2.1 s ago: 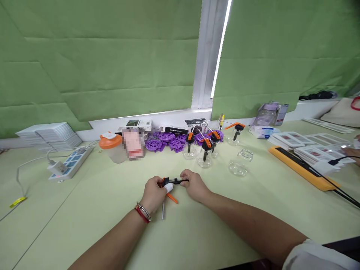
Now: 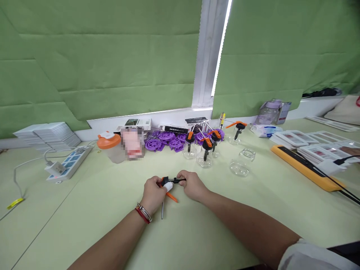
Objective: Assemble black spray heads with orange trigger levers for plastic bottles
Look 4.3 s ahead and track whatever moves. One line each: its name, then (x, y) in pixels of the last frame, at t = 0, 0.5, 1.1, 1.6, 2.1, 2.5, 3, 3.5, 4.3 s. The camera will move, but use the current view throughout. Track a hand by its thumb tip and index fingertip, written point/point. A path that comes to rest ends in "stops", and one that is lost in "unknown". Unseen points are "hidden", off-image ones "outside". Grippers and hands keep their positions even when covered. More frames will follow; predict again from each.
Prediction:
black spray head with metal nozzle: (165, 181) (165, 181) (166, 181) (162, 176) (154, 174) stops
black pump tube: (179, 180) (179, 180) (180, 180) (180, 178) (196, 180) (197, 178) stops
orange trigger lever: (171, 197) (171, 197) (172, 197) (166, 192) (162, 186) (161, 185) stops
left hand: (173, 183)/(167, 185) (173, 183)/(167, 185) (172, 183)/(167, 184) (169, 179)/(164, 178) (160, 175)/(152, 175) (173, 179)/(171, 171) (188, 183)/(191, 186) (185, 184)/(189, 187) (187, 174)/(193, 175)
right hand: (182, 183)/(177, 180) (181, 183)/(177, 179) (182, 182)/(177, 176) (182, 180)/(179, 181) (194, 181)/(192, 181) (196, 180)/(194, 180) (200, 178)/(197, 178) (202, 179)/(198, 178) (201, 180)/(195, 176)

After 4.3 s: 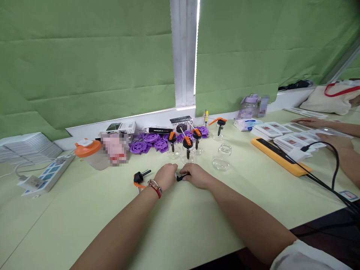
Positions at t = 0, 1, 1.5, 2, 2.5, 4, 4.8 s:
orange trigger lever: (140, 186) (140, 186) (140, 186) (140, 186) (140, 186) (140, 186) (140, 194)
left hand: (170, 175)/(176, 175) (173, 173)/(177, 174) (174, 172)/(179, 173) (179, 180)/(180, 180) (179, 180)/(180, 178) (167, 187)/(165, 177) (141, 182)/(138, 180)
right hand: (184, 179)/(178, 176) (183, 179)/(179, 177) (181, 174)/(179, 175) (186, 171)/(187, 176) (186, 171)/(187, 175) (185, 169)/(185, 171) (174, 185)/(173, 186)

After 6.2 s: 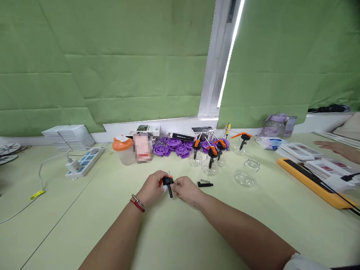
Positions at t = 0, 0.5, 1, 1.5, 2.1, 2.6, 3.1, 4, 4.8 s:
black spray head with metal nozzle: (168, 181) (168, 186) (162, 179) (159, 177) (175, 164) (180, 161) (153, 163) (124, 180) (125, 180)
orange trigger lever: (169, 177) (164, 183) (165, 176) (154, 191) (156, 194) (162, 192) (161, 183) stops
thin metal rod: (169, 173) (174, 179) (177, 173) (173, 180) (176, 181) stops
black spray head with orange trigger: (213, 152) (213, 152) (213, 152) (213, 152) (213, 152) (213, 152) (213, 152) (220, 148) (175, 193)
clear plastic bottle: (210, 167) (210, 167) (210, 167) (210, 167) (210, 167) (210, 167) (210, 167) (214, 166) (176, 235)
left hand: (163, 187)/(170, 181) (163, 190)/(175, 184) (158, 184)/(167, 176) (159, 182)/(161, 170) (162, 180)/(161, 179) (159, 178)/(161, 175) (152, 171)/(152, 163) (128, 187)/(121, 186) (183, 198)/(184, 184)
right hand: (171, 187)/(174, 192) (173, 175)/(176, 177) (177, 169)/(176, 171) (178, 190)/(175, 191) (181, 168)/(178, 168) (188, 165)/(183, 165) (185, 164)/(184, 156) (213, 152)/(222, 144) (189, 193)/(190, 197)

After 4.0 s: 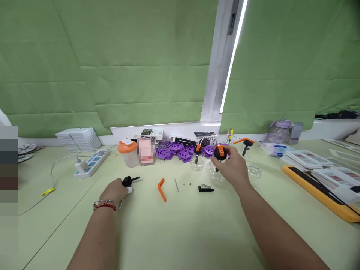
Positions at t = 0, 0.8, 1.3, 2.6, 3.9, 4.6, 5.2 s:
black spray head with orange trigger: (220, 153) (175, 196) (173, 203) (171, 202) (159, 190) (155, 188) (165, 193)
clear plastic bottle: (215, 171) (174, 238) (173, 243) (169, 238) (162, 222) (161, 218) (186, 207)
left hand: (130, 189)/(124, 187) (182, 201)/(183, 188) (178, 200)/(181, 199) (176, 199)/(178, 199) (162, 185)/(168, 185) (159, 182)/(164, 182) (170, 183)/(171, 187)
right hand: (213, 157)/(222, 149) (188, 196)/(189, 201) (196, 194)/(200, 199) (195, 195)/(198, 198) (195, 185)/(193, 188) (193, 185)/(193, 187) (195, 193)/(189, 204)

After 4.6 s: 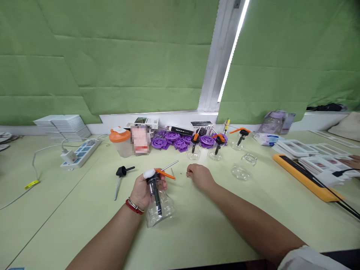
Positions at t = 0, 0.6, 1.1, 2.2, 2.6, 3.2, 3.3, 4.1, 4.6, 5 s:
black spray head with orange trigger: (152, 178) (162, 182) (166, 186) (160, 185) (158, 180) (161, 182) (161, 182) (184, 179) (177, 186) (174, 183)
clear plastic bottle: (159, 206) (184, 195) (189, 195) (195, 195) (238, 175) (235, 171) (236, 171) (232, 172) stops
left hand: (155, 171)/(161, 172) (167, 173)/(169, 176) (169, 175)/(169, 184) (162, 170)/(161, 182) (159, 168)/(160, 178) (162, 171)/(163, 179) (162, 171)/(163, 178) (178, 191)/(177, 180) (179, 190)/(176, 185) (177, 187)/(176, 192)
right hand: (190, 173)/(189, 175) (194, 181)/(187, 192) (200, 193)/(194, 173) (204, 206)/(196, 208) (234, 184)/(244, 176) (231, 174)/(241, 167) (232, 174)/(248, 164) (199, 184)/(199, 190) (190, 188)/(190, 187) (186, 186)/(186, 175)

